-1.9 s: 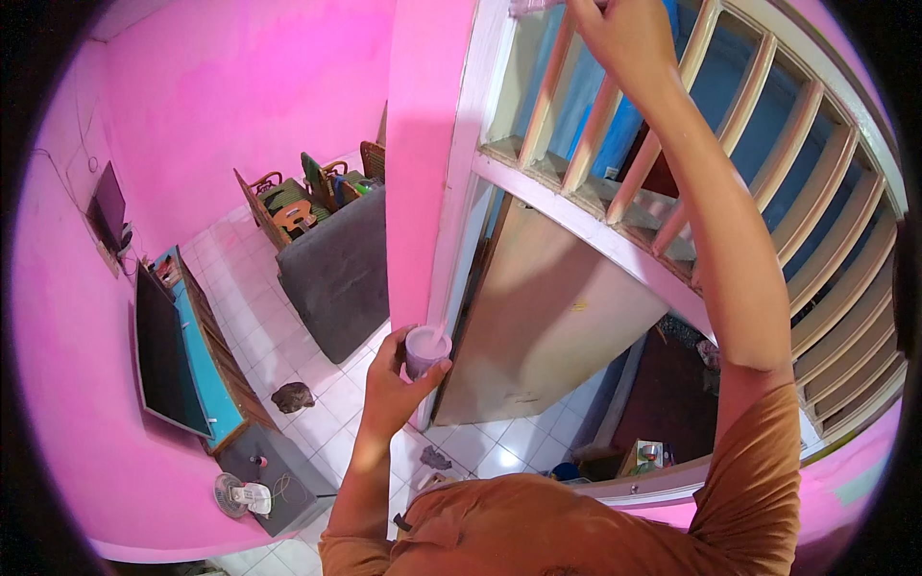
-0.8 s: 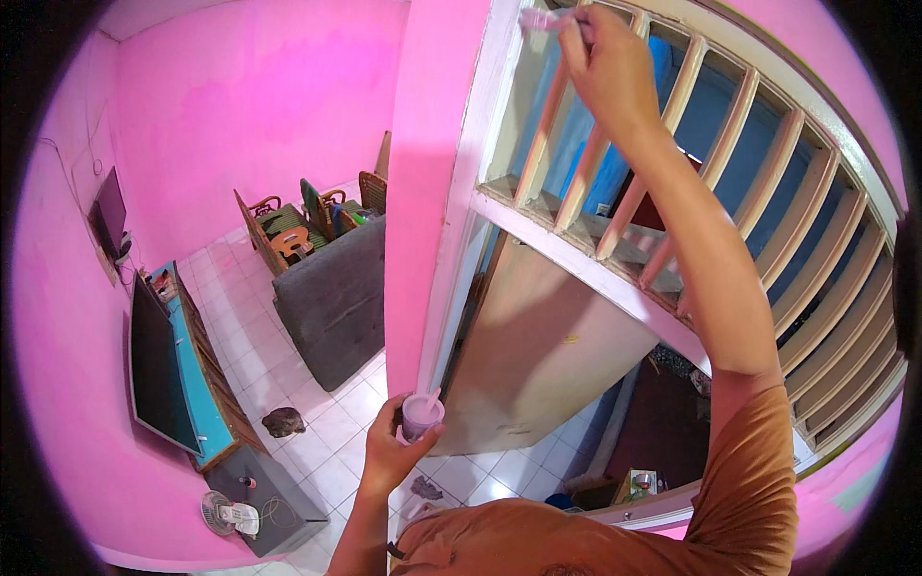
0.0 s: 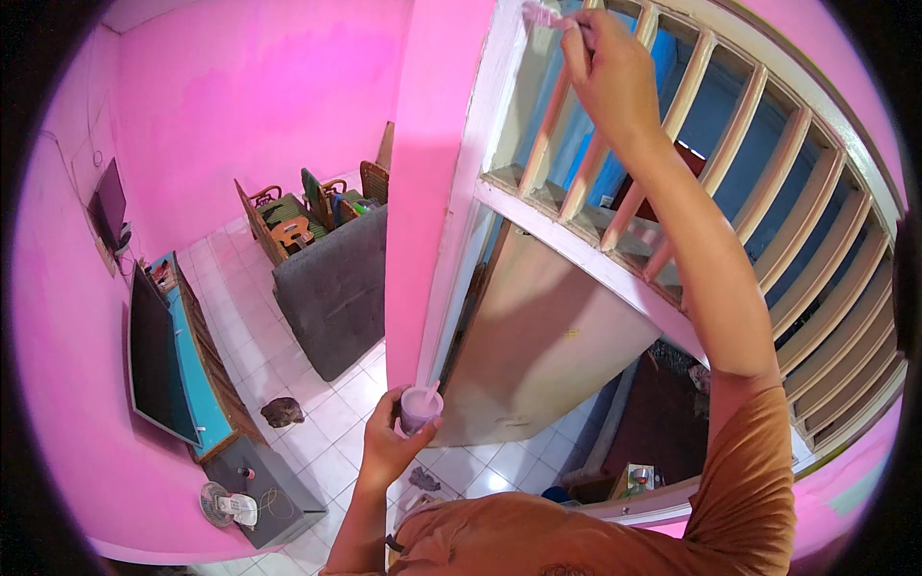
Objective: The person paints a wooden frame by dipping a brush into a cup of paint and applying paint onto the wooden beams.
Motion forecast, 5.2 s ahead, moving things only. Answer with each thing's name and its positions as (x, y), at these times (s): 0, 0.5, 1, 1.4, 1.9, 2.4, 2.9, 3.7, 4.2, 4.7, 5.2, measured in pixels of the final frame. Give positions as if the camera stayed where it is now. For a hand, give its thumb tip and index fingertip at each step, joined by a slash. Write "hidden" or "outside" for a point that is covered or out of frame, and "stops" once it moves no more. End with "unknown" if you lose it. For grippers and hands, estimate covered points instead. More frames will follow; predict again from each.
paint-covered flat brush: (560, 22) (516, 153) (512, 158) (518, 132) (552, 83) (617, 20) outside outside outside outside hidden
right hand: (562, 33)/(572, 25) (524, 154)/(531, 153) (523, 142)/(530, 147) (524, 119)/(533, 118) (572, 71)/(577, 72) (633, 26)/(634, 14) outside outside outside outside outside

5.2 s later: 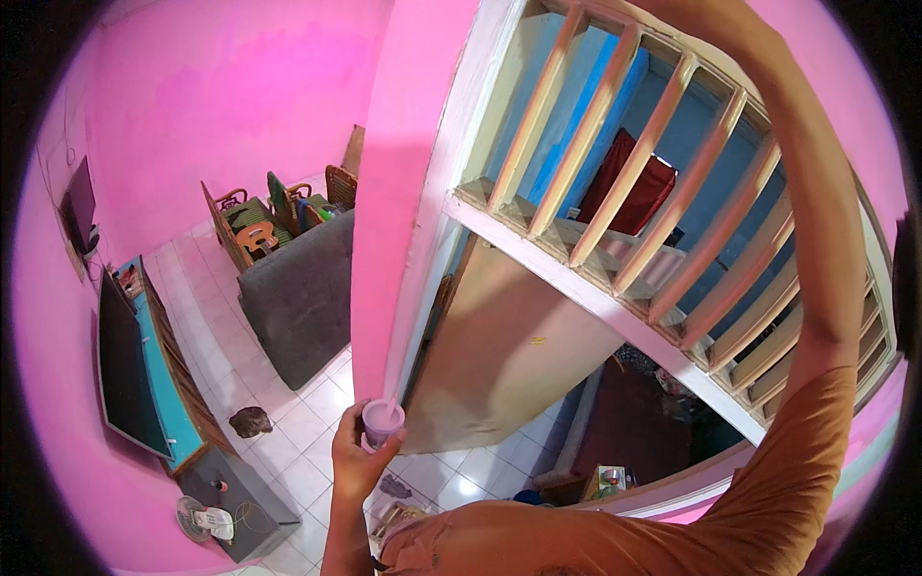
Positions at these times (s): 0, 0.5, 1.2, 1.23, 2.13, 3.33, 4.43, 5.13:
small paint cup with stirring stick: (382, 423) (397, 418) (407, 413) (408, 413) (413, 412) (463, 407) (483, 406) (569, 322)
paint-covered flat brush: hidden hidden hidden hidden hidden (578, 365) (537, 374) (655, 284)
left hand: (406, 435)/(374, 403) (418, 429)/(386, 397) (428, 426)/(401, 395) (427, 426)/(401, 394) (433, 426)/(405, 392) (478, 428)/(454, 381) (499, 429)/(477, 380) (591, 353)/(565, 287)
right hand: outside outside (673, 9)/outside (683, 13)/(682, 3) (701, 21)/(700, 16) (610, 373)/(615, 356) (553, 360)/(551, 355) (697, 262)/(683, 264)

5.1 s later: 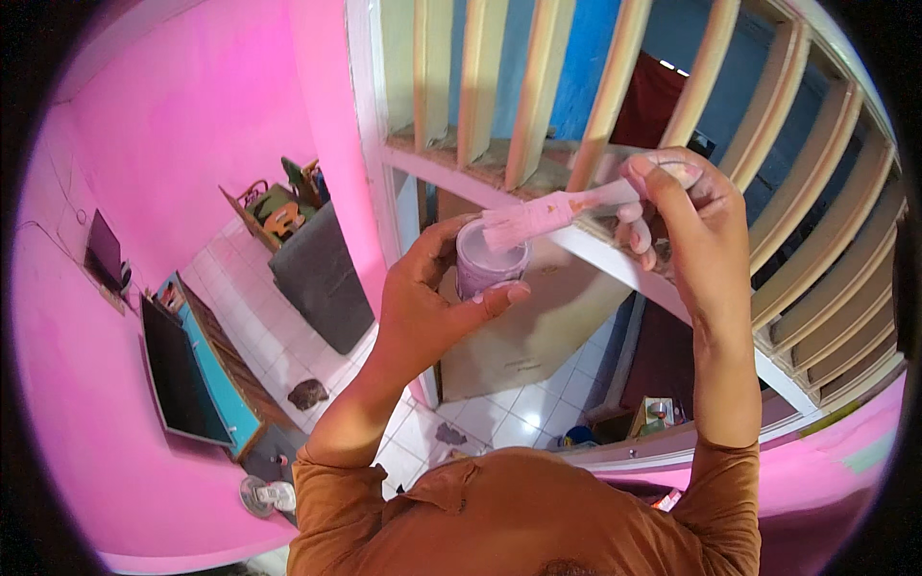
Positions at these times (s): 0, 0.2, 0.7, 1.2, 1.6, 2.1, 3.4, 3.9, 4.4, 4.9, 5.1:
small paint cup with stirring stick: (490, 261) (512, 210) (560, 101) (562, 65) outside outside (445, 254) (453, 311) (463, 334) (477, 346) (481, 351)
paint-covered flat brush: (583, 202) (622, 150) (688, 39) outside outside hidden outside outside hidden hidden hidden
left hand: (518, 295)/(484, 221) (543, 242)/(504, 174) (601, 107)/(557, 77) (605, 57)/(564, 38) outside outside (472, 288)/(434, 209) (479, 347)/(443, 270) (487, 365)/(458, 295) (498, 380)/(473, 311) (499, 383)/(474, 316)
right hand: (638, 163)/(625, 170) (682, 105)/(664, 116) (755, 19)/(721, 19) outside unknown

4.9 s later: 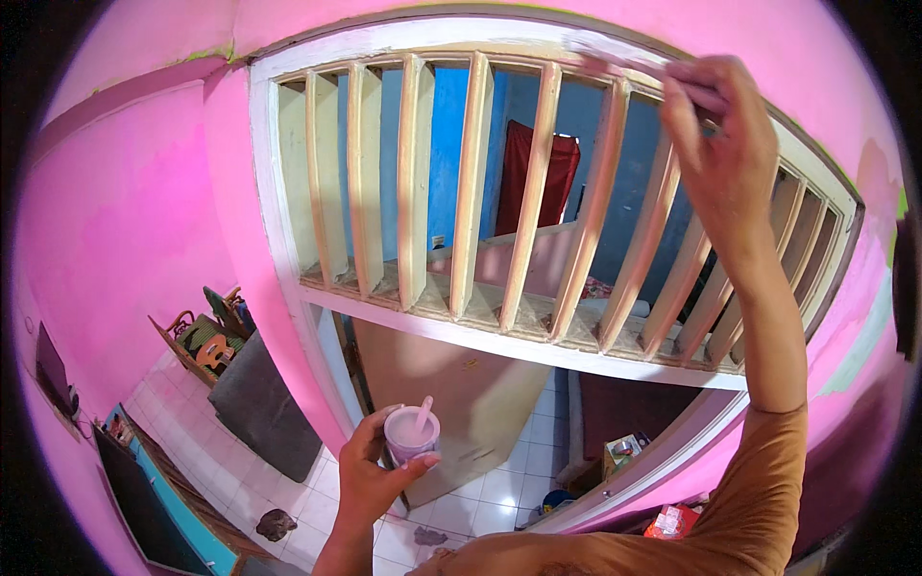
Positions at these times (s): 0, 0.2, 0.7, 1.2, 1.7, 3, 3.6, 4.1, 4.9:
small paint cup with stirring stick: (412, 438) (417, 442) (397, 462) (398, 463) (406, 460) (438, 452) (445, 450) (455, 447) (497, 442)
paint-covered flat brush: (644, 68) (643, 62) (406, 40) (440, 28) (497, 34) (708, 81) (696, 76) (758, 161) (572, 402)
left hand: (437, 460)/(402, 411) (438, 463)/(404, 415) (425, 481)/(385, 437) (424, 483)/(386, 439) (429, 479)/(394, 437) (460, 474)/(427, 428) (468, 472)/(435, 426) (478, 469)/(443, 422) (519, 462)/(482, 421)
right hand: (658, 84)/(673, 68) (666, 86)/(676, 67) (431, 44)/(439, 26) (466, 28)/(470, 15) (532, 47)/(526, 35) (725, 94)/(726, 76) (721, 93)/(722, 86) (795, 192)/(795, 179) (590, 389)/(590, 376)

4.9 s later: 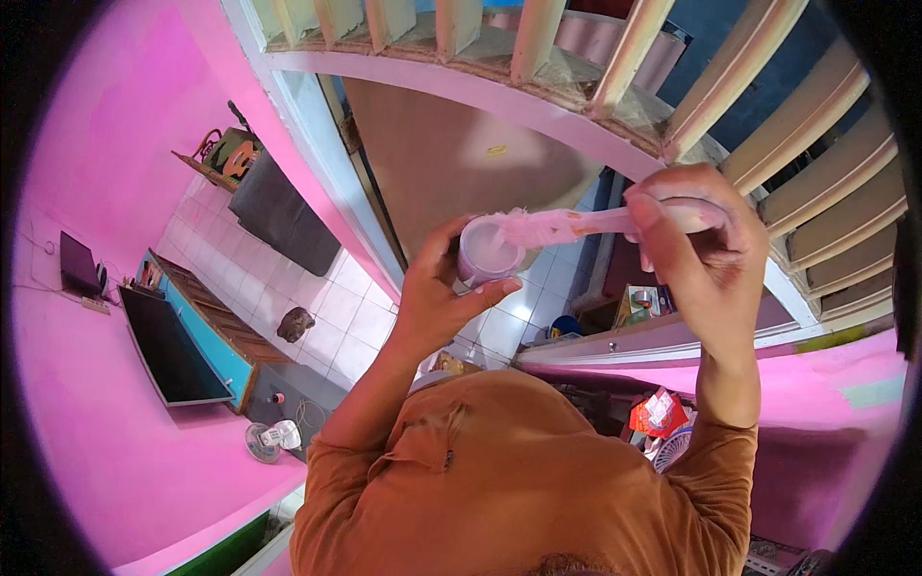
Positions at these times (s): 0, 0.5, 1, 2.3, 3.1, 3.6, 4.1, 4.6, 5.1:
small paint cup with stirring stick: (490, 252) (490, 262) (490, 241) hidden hidden outside (533, 79) (518, 161) (514, 196)
paint-covered flat brush: (602, 222) (533, 222) (589, 203) hidden hidden hidden hidden hidden hidden
left hand: (513, 287)/(477, 218) (514, 300)/(481, 225) (519, 285)/(483, 196) unknown
right hand: (637, 211)/(642, 189) (548, 197)/(552, 193) (651, 159)/(642, 163) unknown

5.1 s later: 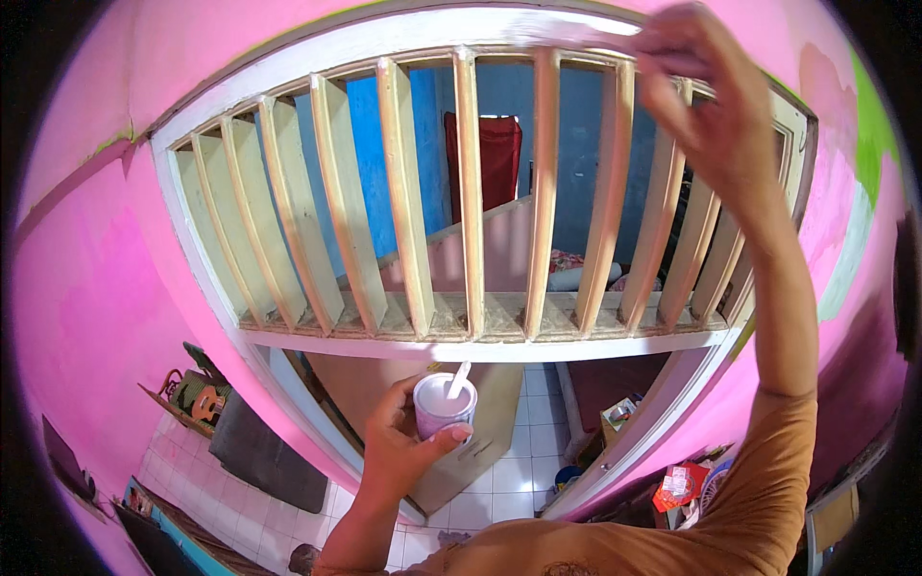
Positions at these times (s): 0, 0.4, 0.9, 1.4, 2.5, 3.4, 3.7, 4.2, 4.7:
small paint cup with stirring stick: (445, 408) (454, 412) (454, 414) (455, 420) (465, 421) (476, 430) (471, 429) (479, 428) (488, 428)
paint-covered flat brush: (612, 42) (540, 23) (586, 22) (694, 52) (736, 99) (687, 67) (757, 112) (754, 120) (772, 115)
left hand: (467, 428)/(436, 379) (476, 433)/(448, 384) (475, 434)/(446, 386) (480, 441)/(450, 392) (490, 442)/(461, 390) (497, 451)/(477, 401) (493, 452)/(472, 402) (501, 453)/(482, 402) (509, 452)/(490, 402)
right hand: (645, 62)/(641, 34) (598, 47)/(595, 24) (645, 42)/(639, 20) (724, 67)/(717, 49) (753, 118)/(757, 105) (707, 89)/(719, 75) (772, 136)/(775, 124) (772, 137)/(778, 123) (800, 117)/(793, 113)

